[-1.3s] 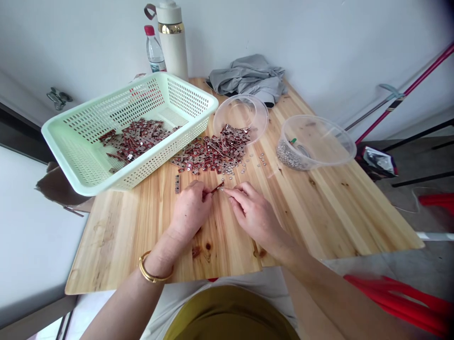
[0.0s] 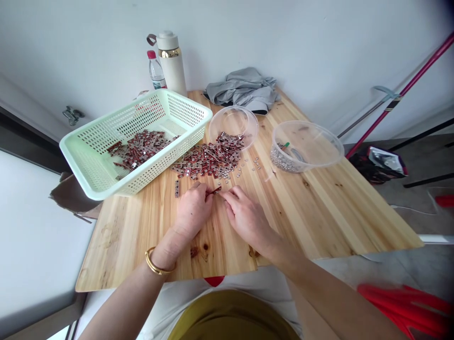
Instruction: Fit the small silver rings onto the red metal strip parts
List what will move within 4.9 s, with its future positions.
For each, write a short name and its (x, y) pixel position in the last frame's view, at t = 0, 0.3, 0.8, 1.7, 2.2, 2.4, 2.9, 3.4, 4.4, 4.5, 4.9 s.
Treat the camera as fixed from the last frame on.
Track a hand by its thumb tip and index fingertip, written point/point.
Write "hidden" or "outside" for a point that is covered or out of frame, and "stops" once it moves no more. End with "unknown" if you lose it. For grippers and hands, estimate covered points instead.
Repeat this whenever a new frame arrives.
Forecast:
red-handled small screwdriver: hidden hidden (226, 190) (253, 181) (242, 174) (240, 174) (243, 175) (247, 176) (225, 210) (226, 212) (227, 205)
red metal strip: (215, 191) (216, 190) (215, 189) (191, 172) hidden hidden hidden hidden hidden hidden hidden
red metal strip: hidden hidden hidden hidden hidden hidden (215, 186) (210, 185) (209, 203) (210, 205) (209, 207)
left hand: (208, 194)/(211, 196) (208, 195)/(211, 195) (209, 194)/(216, 190) (189, 171)/(193, 166) (207, 176)/(213, 174) (218, 171)/(221, 169) (214, 189)/(215, 186) (210, 184)/(213, 185) (213, 202)/(210, 205) (214, 203)/(211, 205) (213, 210)/(216, 209)
right hand: (229, 202)/(218, 195) (230, 202)/(218, 197) (235, 197)/(225, 190) (250, 185)/(244, 177) (240, 174)/(235, 174) (239, 174)/(235, 176) (242, 176)/(239, 180) (239, 178)/(240, 182) (224, 206)/(216, 208) (224, 208)/(215, 207) (221, 205)/(218, 208)

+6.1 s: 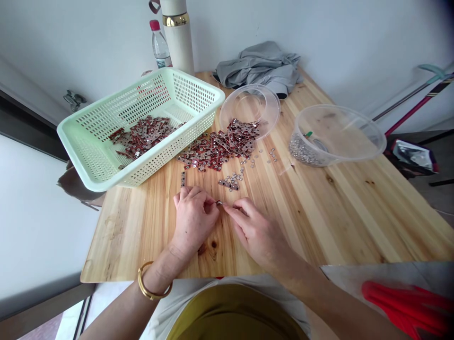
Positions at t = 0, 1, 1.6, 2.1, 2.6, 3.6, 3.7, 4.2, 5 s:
red-handled small screwdriver: (224, 206) (232, 188) (240, 197) (246, 190) (244, 191) (229, 198) (234, 207) (257, 177) (245, 176)
red metal strip: (216, 203) (223, 181) (222, 188) (208, 186) (225, 196) (222, 193) (223, 194) (222, 190) (221, 189)
left hand: (209, 203)/(212, 208) (218, 182)/(228, 182) (221, 185)/(221, 187) (207, 191)/(209, 188) (217, 198)/(222, 200) (217, 192)/(220, 194) (217, 192)/(220, 195) (216, 189)/(219, 192) (215, 190)/(218, 191)
right hand: (237, 216)/(221, 206) (235, 190)/(234, 192) (243, 199)/(244, 203) (246, 192)/(246, 197) (236, 190)/(234, 195) (239, 200)/(229, 196) (240, 205)/(228, 194) (247, 177)/(245, 180) (236, 180)/(234, 180)

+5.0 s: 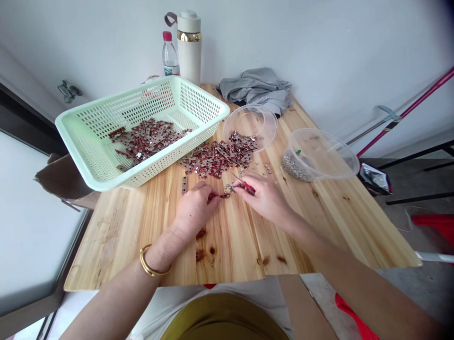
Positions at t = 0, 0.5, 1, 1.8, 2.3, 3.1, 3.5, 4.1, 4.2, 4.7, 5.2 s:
red-handled small screwdriver: (245, 186) (234, 199) (233, 197) (236, 197) (225, 195) (252, 187) (240, 183) (219, 190) (216, 191) (228, 194) hidden
red metal strip: (221, 196) (222, 196) (224, 196) (220, 196) (216, 197) (220, 196) (216, 195) (211, 193) (210, 194) (217, 192) (217, 191)
left hand: (216, 197)/(218, 199) (216, 197)/(219, 200) (216, 196)/(218, 200) (216, 196)/(219, 198) (213, 199)/(217, 200) (213, 199)/(212, 203) (208, 195)/(212, 198) (206, 194)/(214, 194) (206, 194)/(212, 195) (205, 194)/(208, 198) (205, 195)/(206, 198)
right hand: (237, 189)/(234, 189) (242, 206)/(230, 196) (245, 210)/(229, 198) (233, 193)/(231, 198) (229, 197)/(226, 202) (244, 186)/(241, 187) (235, 185)/(235, 189) (218, 192)/(218, 195) (218, 193)/(218, 196) (229, 198)/(221, 189) (233, 205)/(221, 193)

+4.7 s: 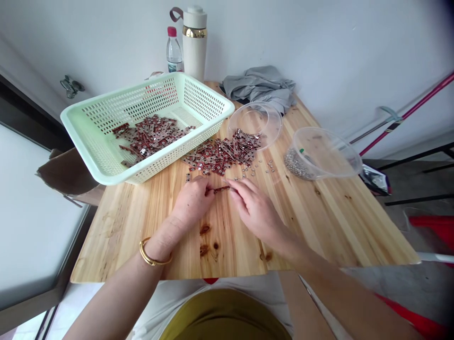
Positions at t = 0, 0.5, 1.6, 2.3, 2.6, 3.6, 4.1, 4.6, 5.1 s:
red-handled small screwdriver: (233, 190) hidden hidden (250, 188) (248, 184) (238, 186) (245, 181) (233, 188) (229, 199)
red metal strip: (188, 178) (188, 178) (188, 178) (188, 178) (188, 178) (201, 187) (222, 191) stops
left hand: (209, 190)/(212, 194) (209, 191)/(210, 194) (210, 191)/(210, 194) (194, 158)/(195, 153) (189, 182)/(181, 185) (197, 186)/(198, 191) (217, 192)/(217, 194) (219, 190)/(222, 190) (216, 189)/(217, 193)
right hand: (233, 194)/(225, 185) (237, 201)/(225, 190) (232, 206)/(217, 193) (247, 186)/(242, 187) (243, 182)/(240, 187) (238, 186)/(235, 190) (238, 182)/(238, 189) (232, 187)/(229, 192) (236, 197)/(221, 189)

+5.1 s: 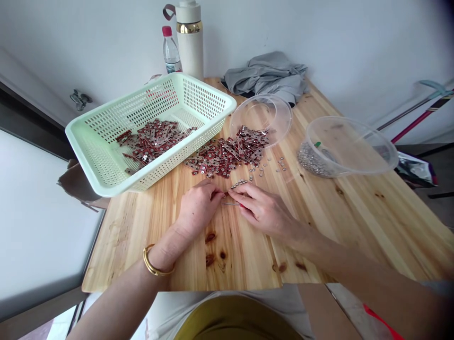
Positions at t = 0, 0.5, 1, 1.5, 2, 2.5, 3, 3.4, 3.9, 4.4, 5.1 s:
red-handled small screwdriver: (234, 204) (262, 178) (245, 173) (230, 187) (227, 198) (249, 179) (241, 174) (220, 192) (220, 193) (220, 195) (220, 197)
red metal strip: (224, 194) (226, 193) (223, 194) (218, 196) (217, 194) (220, 196) (221, 195) (211, 193) (210, 193) (208, 194) (218, 190)
left hand: (220, 193)/(222, 197) (222, 195)/(223, 195) (218, 194)/(221, 195) (218, 199)/(223, 192) (216, 197)/(220, 196) (211, 196)/(214, 199) (210, 193)/(216, 194) (209, 193)/(215, 194) (208, 193)/(214, 195) (206, 195)/(212, 196) (206, 195)/(209, 198)
right hand: (241, 202)/(225, 194) (251, 178)/(248, 180) (239, 177)/(239, 182) (226, 189)/(227, 193) (227, 198)/(221, 200) (244, 178)/(242, 181) (233, 177)/(234, 181) (220, 192)/(220, 197) (220, 193)/(220, 199) (220, 194)/(219, 199) (230, 205)/(219, 197)

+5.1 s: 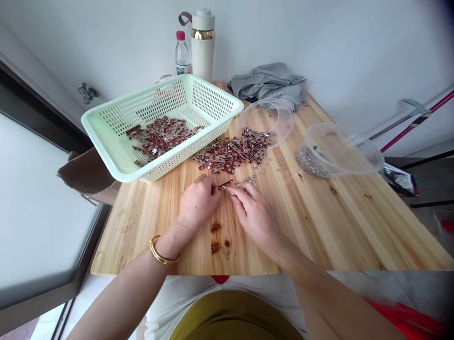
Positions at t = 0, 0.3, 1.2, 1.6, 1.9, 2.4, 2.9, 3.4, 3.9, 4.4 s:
left hand: (213, 188)/(215, 191) (214, 188)/(215, 192) (213, 188)/(215, 193) (213, 189)/(215, 191) (213, 188)/(214, 191) (212, 188)/(215, 191) (221, 183)/(223, 185) stops
right hand: (235, 197)/(225, 190) (235, 197)/(223, 189) (234, 200)/(222, 191) (239, 196)/(226, 185) (239, 195)/(226, 185) (239, 198)/(228, 186) (243, 195)/(231, 182) (241, 195)/(229, 182) (244, 192)/(231, 180) (241, 196)/(230, 184)

